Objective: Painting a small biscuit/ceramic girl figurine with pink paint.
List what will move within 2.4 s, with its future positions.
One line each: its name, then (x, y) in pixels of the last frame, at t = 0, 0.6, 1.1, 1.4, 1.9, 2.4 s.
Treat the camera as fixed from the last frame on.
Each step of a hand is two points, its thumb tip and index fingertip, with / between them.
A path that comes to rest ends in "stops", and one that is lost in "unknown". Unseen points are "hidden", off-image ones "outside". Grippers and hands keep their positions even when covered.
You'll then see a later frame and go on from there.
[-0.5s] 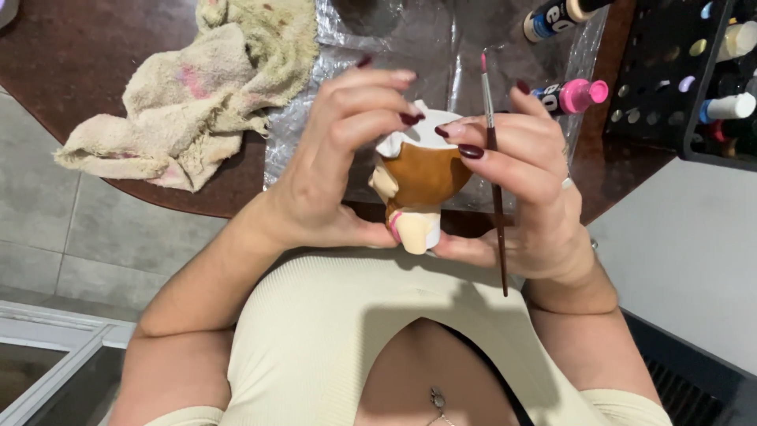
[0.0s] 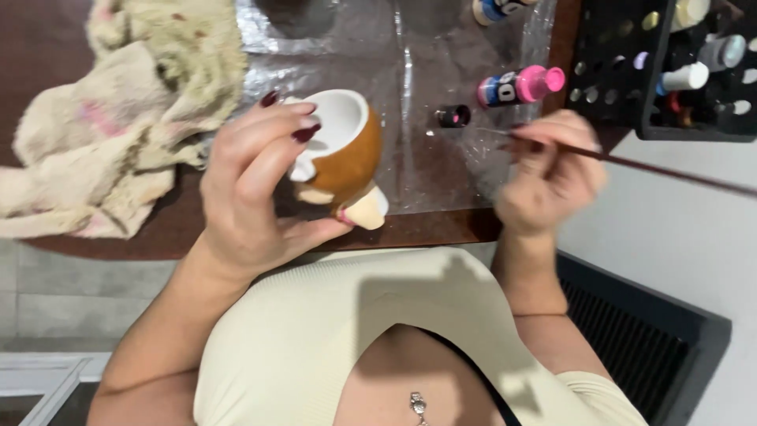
ceramic girl figurine with brown hair: (339, 160) (354, 162) (352, 171) (345, 157) (322, 137) (320, 134)
thin brown paintbrush: (617, 160) (569, 131) (629, 171) (501, 105) (490, 68) (451, 53)
left hand: (368, 213)/(299, 143) (376, 216)/(318, 161) (369, 217)/(306, 154) (359, 204)/(302, 132) (339, 168)/(306, 128) (334, 168)/(301, 114)
right hand: (550, 133)/(540, 130) (496, 111)/(489, 113) (609, 187)/(609, 176) (459, 149)/(466, 138) (457, 103)/(457, 115) (422, 85)/(428, 101)

